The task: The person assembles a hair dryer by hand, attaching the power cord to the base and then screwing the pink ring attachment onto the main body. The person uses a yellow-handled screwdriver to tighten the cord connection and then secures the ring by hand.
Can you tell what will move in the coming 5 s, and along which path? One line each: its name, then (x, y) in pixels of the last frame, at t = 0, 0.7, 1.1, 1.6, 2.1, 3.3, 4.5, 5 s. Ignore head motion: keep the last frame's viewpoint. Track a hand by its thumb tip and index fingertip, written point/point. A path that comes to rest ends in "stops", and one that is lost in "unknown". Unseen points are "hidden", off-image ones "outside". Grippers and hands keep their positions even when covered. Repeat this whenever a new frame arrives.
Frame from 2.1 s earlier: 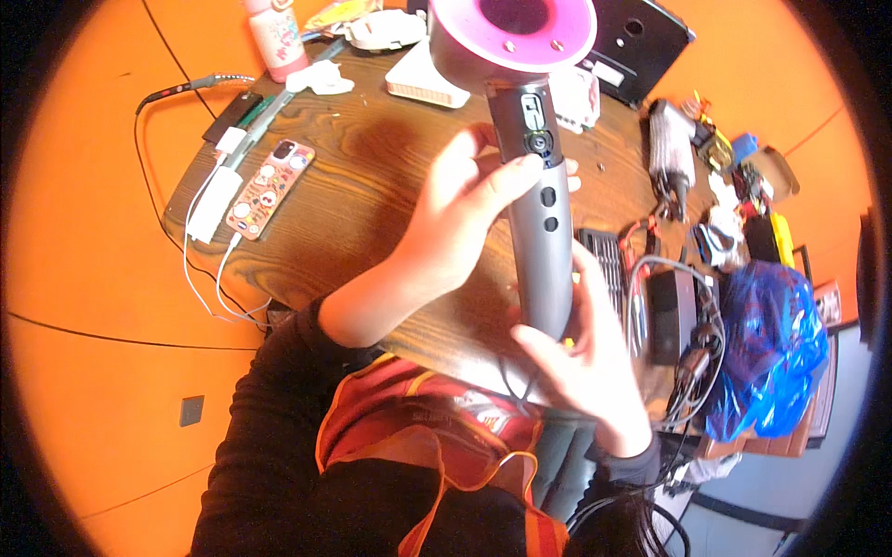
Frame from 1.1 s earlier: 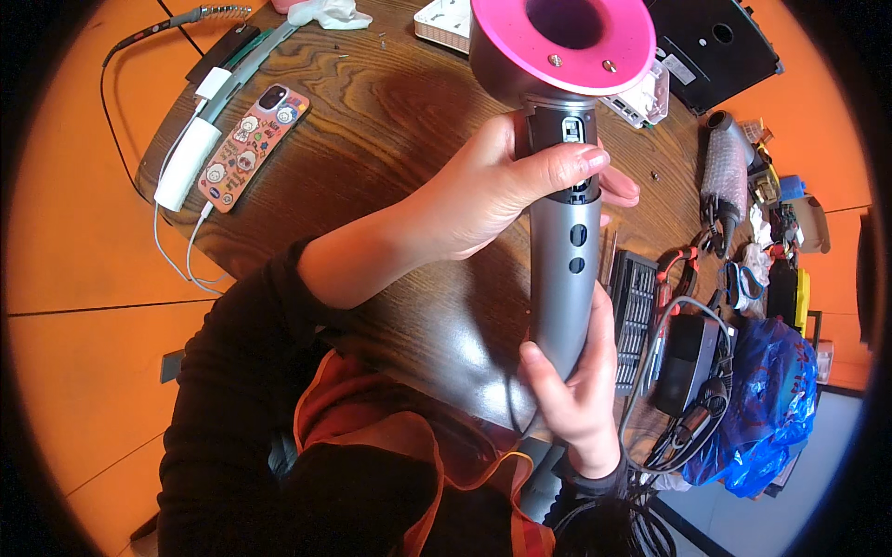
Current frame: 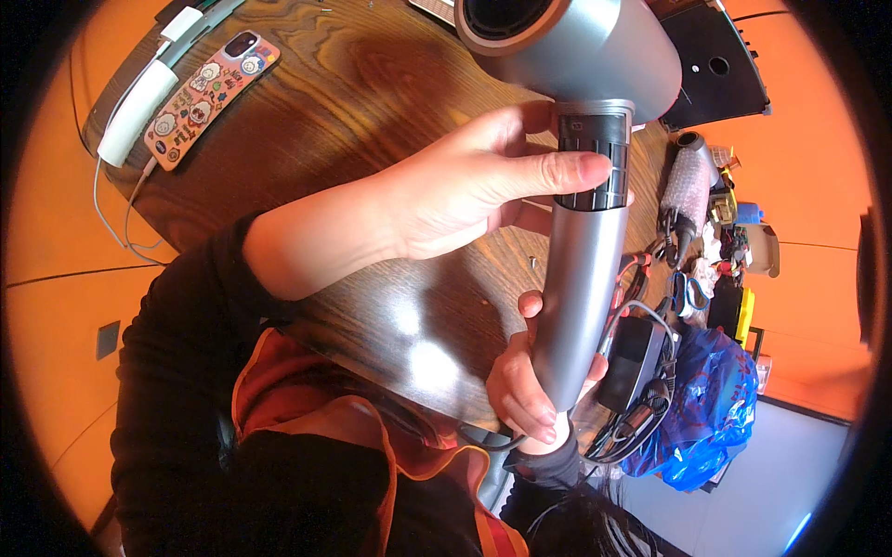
hair dryer body with pink ring: (592, 95) (621, 110) (609, 110) (604, 108) (597, 118) (509, 111) (460, 84) (466, 102)
grey handle sleeve with two holes: (578, 299) (578, 317) (546, 309) (541, 316) (537, 304) (500, 284) (499, 327) (500, 355)
left hand: (603, 157)/(604, 129) (605, 161)/(622, 161) (564, 87)/(639, 187) (537, 33)/(645, 187) outside/(547, 47) outside outside outside
right hand: (610, 358)/(523, 284) (585, 394)/(516, 288) (496, 392)/(507, 302) (478, 390)/(503, 299) (459, 358)/(546, 288) (451, 352)/(506, 270) (472, 380)/(521, 296) (467, 412)/(507, 333)

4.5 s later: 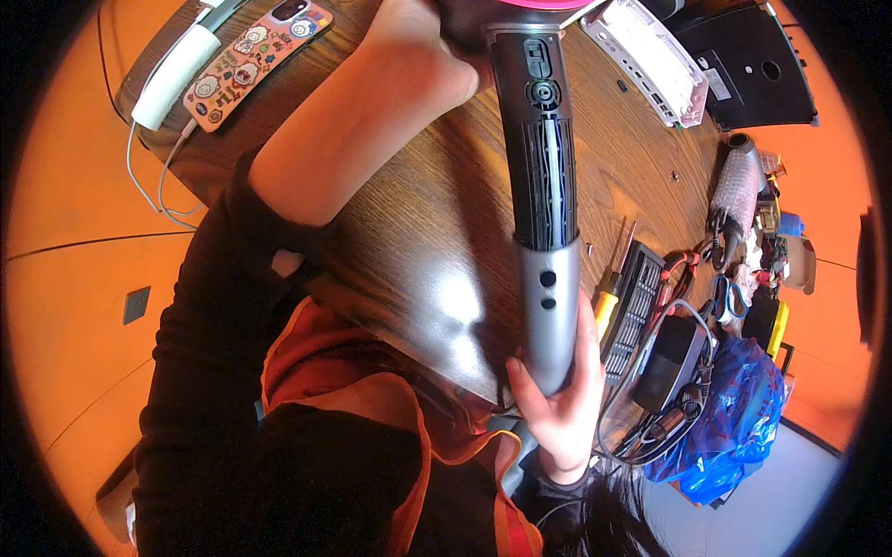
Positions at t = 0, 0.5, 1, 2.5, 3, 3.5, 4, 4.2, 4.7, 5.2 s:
hair dryer body with pink ring: (527, 58) (532, 78) (526, 104) (491, 104) (532, 136) (554, 119) (547, 116) (545, 122) (519, 115) (645, 141)
grey handle sleeve with two holes: (551, 313) (547, 342) (549, 375) (526, 373) (539, 363) (547, 330) (548, 328) (534, 324) (520, 345) (576, 335)
left hand: outside outside outside outside (570, 21)/(608, 31) (571, 17)/(585, 23) outside/(568, 20) (533, 8)/(585, 39) (523, 4)/(601, 41) outside/(634, 43)
right hand: (517, 366)/(576, 283) (507, 398)/(555, 321) (503, 417)/(556, 344) (512, 393)/(559, 365) (515, 375)/(568, 356) (507, 379)/(583, 323) (513, 357)/(576, 344) (495, 377)/(582, 333) (542, 401)/(535, 321) (529, 360)/(617, 321)

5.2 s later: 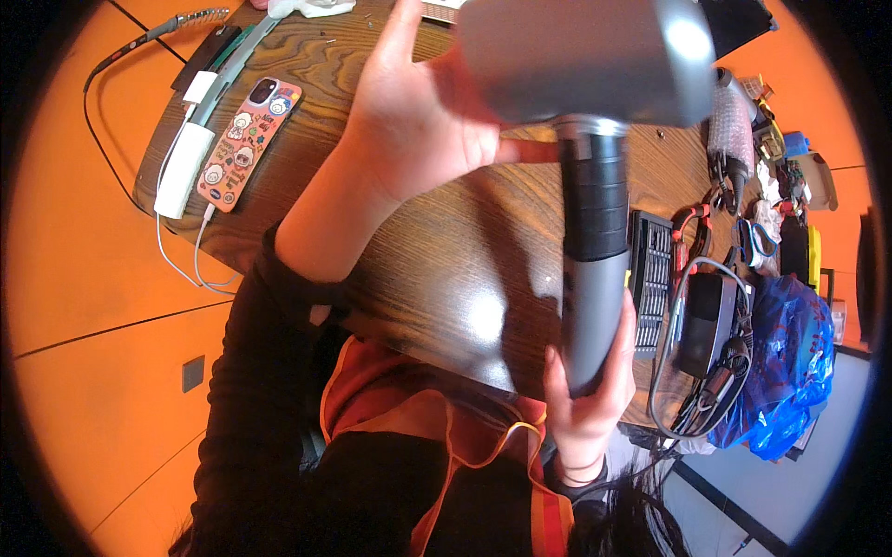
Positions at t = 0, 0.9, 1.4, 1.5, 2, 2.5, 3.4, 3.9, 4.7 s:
hair dryer body with pink ring: (591, 114) (485, 126) (460, 102) (455, 100) (450, 80) (462, 87) (455, 94) (447, 76) (444, 67)
grey handle sleeve with two holes: (591, 317) (553, 315) (555, 302) (551, 302) (611, 313) (593, 318) (594, 293) (588, 291) (585, 295)
left hand: outside/(554, 25) (413, 9)/(512, 3) outside/(522, 17) (364, 6)/(514, 5) outside outside outside outside outside
right hand: (554, 351)/(626, 294) (579, 380)/(558, 321) (536, 366)/(594, 313) (532, 366)/(590, 313) (665, 348)/(617, 320) (650, 326)/(575, 346) (580, 359)/(644, 348) (576, 358)/(655, 331) (580, 360)/(632, 348)

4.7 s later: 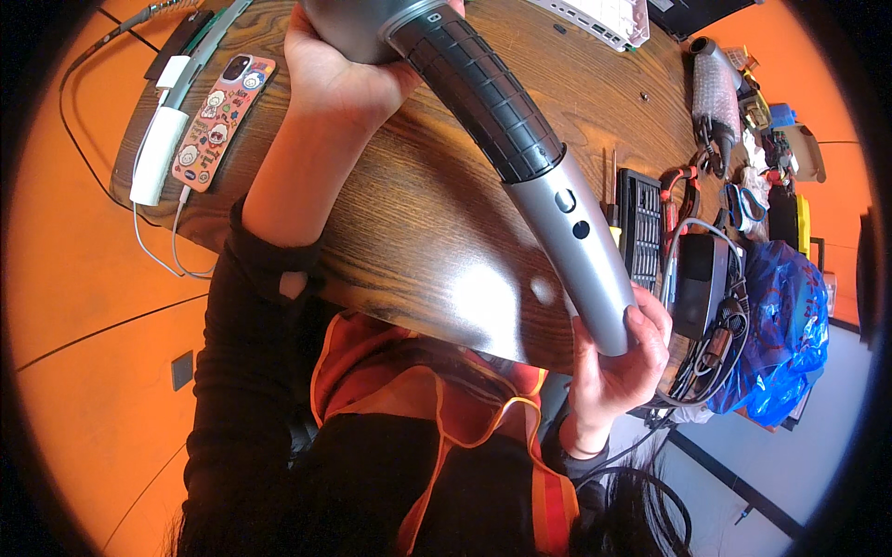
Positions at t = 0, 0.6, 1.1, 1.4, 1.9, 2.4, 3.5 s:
hair dryer body with pink ring: (421, 28) (439, 35) (452, 39) (452, 39) (459, 42) stops
grey handle sleeve with two holes: (577, 253) (570, 236) (566, 238) (571, 240) (568, 243) stops
right hand: (575, 322)/(630, 306) (568, 321)/(603, 284) (614, 318)/(600, 263) (549, 322)/(618, 271) (584, 316)/(609, 249) (580, 322)/(619, 265) (566, 329)/(608, 271)

